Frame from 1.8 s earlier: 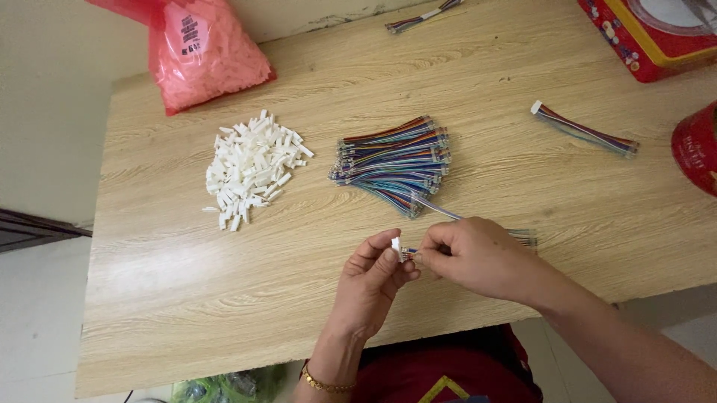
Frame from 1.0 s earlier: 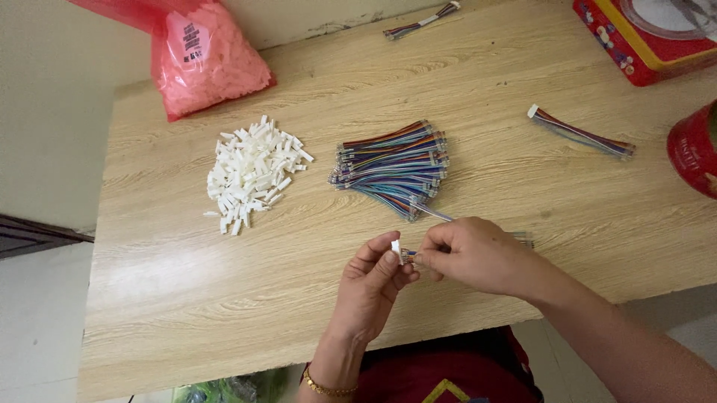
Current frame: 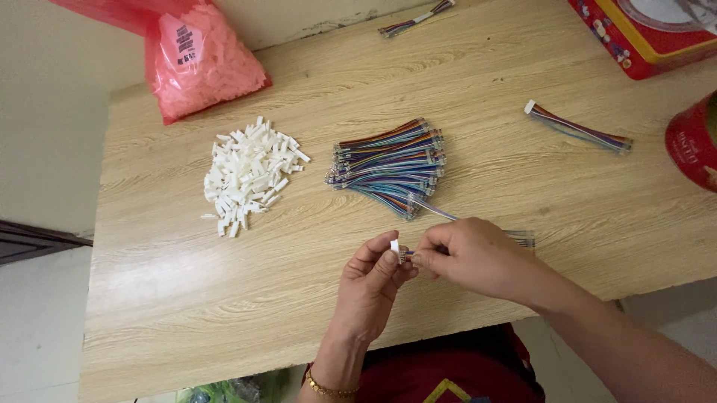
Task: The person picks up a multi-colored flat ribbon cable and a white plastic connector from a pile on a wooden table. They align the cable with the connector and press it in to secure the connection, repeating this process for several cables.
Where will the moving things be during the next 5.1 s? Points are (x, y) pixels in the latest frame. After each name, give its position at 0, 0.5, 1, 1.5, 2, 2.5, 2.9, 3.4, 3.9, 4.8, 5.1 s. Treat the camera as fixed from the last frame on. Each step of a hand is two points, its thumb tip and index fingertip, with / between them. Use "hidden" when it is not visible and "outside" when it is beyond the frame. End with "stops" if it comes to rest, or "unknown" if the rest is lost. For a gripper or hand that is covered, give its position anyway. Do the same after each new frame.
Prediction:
white plastic connector: (395, 247) (396, 248) (400, 250) (394, 251) (390, 249) (389, 247) (383, 249) (381, 253) (384, 252) (350, 230) (350, 230)
red, orange and blue ribbon cable: (466, 249) (473, 248) (480, 245) (467, 244) (476, 242) (469, 242) (458, 242) (458, 245) (455, 247) (395, 265) (395, 265)
light blue and grey ribbon cable: (448, 216) (453, 218) (459, 217) (436, 224) (434, 224) (428, 224) (410, 225) (403, 226) (405, 226) (391, 210) (378, 221)
left hand: (391, 253)/(396, 236) (394, 255)/(397, 237) (399, 259)/(402, 241) (393, 257)/(397, 241) (391, 258)/(393, 241) (389, 254)/(390, 238) (380, 255)/(386, 239) (379, 258)/(381, 241) (382, 259)/(385, 243) (357, 241)/(351, 227) (414, 245)/(408, 238)
right hand: (413, 260)/(422, 262) (416, 262)/(424, 259) (413, 262)/(422, 259) (416, 263)/(419, 265) (410, 261)/(420, 266) (405, 260)/(417, 264) (399, 265)/(410, 268) (395, 259)/(401, 267) (397, 260)/(399, 265) (436, 227)/(437, 234) (425, 235)/(418, 243)

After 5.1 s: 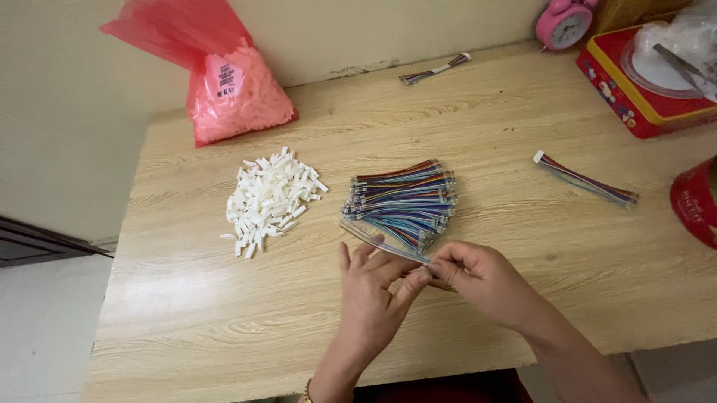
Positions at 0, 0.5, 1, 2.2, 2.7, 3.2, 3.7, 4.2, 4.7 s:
red, orange and blue ribbon cable: (435, 282) (435, 282) (435, 282) (435, 282) (435, 282) (435, 282) (435, 282) (435, 282) (443, 295)
light blue and grey ribbon cable: (390, 247) (378, 260) (414, 267) (404, 264) (410, 271) (410, 270) (414, 269) stops
left hand: (424, 273)/(418, 266) (424, 273)/(426, 271) (375, 257)/(381, 265) (395, 265)/(403, 268) (388, 265)/(405, 275) (398, 268)/(404, 268) (383, 270)/(403, 264) (381, 269)/(386, 250) (399, 284)/(407, 280)
right hand: (435, 265)/(427, 273) (440, 273)/(430, 277) (468, 273)/(467, 282) (410, 272)/(407, 274) (419, 272)/(419, 284) (415, 276)/(414, 283) (421, 272)/(422, 280) stops

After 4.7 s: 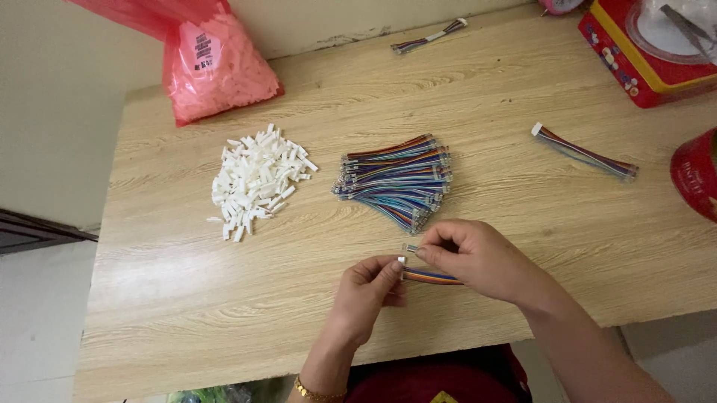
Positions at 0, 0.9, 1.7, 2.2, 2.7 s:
red, orange and blue ribbon cable: (443, 279) (430, 277) (421, 269) stops
left hand: (397, 265)/(405, 260) (389, 260)/(398, 264) (386, 255)/(399, 262) (389, 255)/(405, 254) (398, 262)/(407, 258)
right hand: (422, 254)/(423, 258) (420, 265)/(431, 272) (419, 263)/(428, 263) stops

